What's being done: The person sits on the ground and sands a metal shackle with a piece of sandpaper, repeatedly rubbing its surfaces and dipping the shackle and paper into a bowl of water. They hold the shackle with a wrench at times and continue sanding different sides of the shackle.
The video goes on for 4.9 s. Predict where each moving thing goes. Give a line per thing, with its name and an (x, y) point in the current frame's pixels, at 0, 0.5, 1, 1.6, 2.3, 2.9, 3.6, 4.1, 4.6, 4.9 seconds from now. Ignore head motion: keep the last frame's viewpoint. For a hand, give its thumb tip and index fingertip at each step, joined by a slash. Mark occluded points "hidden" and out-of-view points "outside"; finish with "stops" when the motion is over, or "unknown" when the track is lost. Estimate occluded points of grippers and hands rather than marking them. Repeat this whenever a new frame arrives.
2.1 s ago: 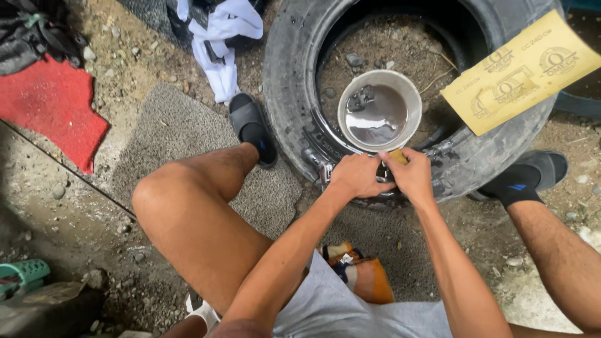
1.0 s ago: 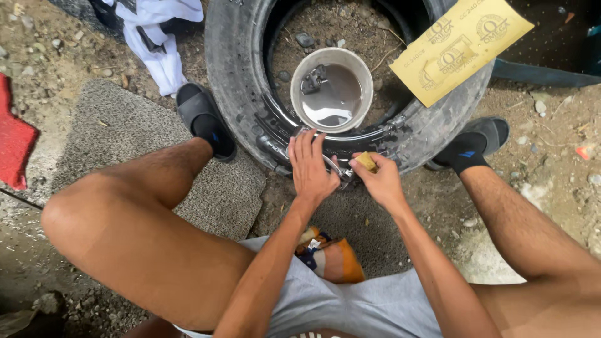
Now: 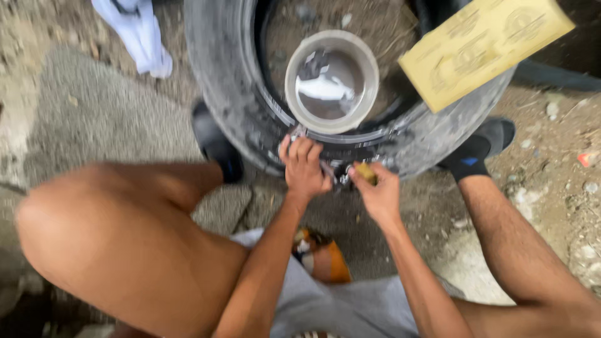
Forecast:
small folded yellow sandpaper: (365, 173) (366, 166) (368, 160) (360, 168) (360, 182) (364, 172) (363, 177) (362, 165) (359, 177) (356, 176)

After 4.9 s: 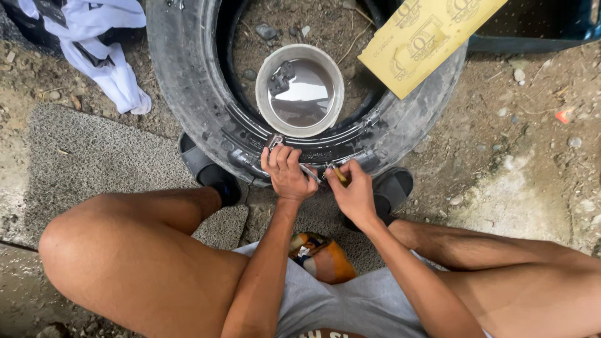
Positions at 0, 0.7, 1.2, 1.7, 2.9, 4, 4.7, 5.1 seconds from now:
small folded yellow sandpaper: (340, 175) (340, 172) (344, 177) (334, 171) (345, 175) (342, 177) (342, 177) (348, 163)

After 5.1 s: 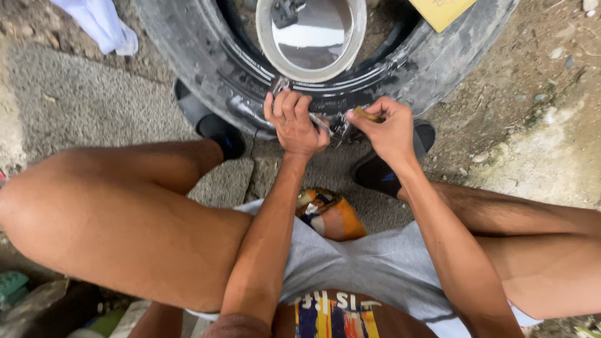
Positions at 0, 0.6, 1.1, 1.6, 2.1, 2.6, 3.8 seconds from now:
small folded yellow sandpaper: (365, 115) (361, 125) (361, 114) (380, 124) (384, 128) (367, 129) (353, 127)
right hand: (348, 121)/(360, 127) (344, 124)/(360, 131) (342, 120)/(362, 129) (365, 126)/(364, 125) (381, 115)/(381, 112) (367, 131)/(369, 109) (338, 129)/(354, 134)

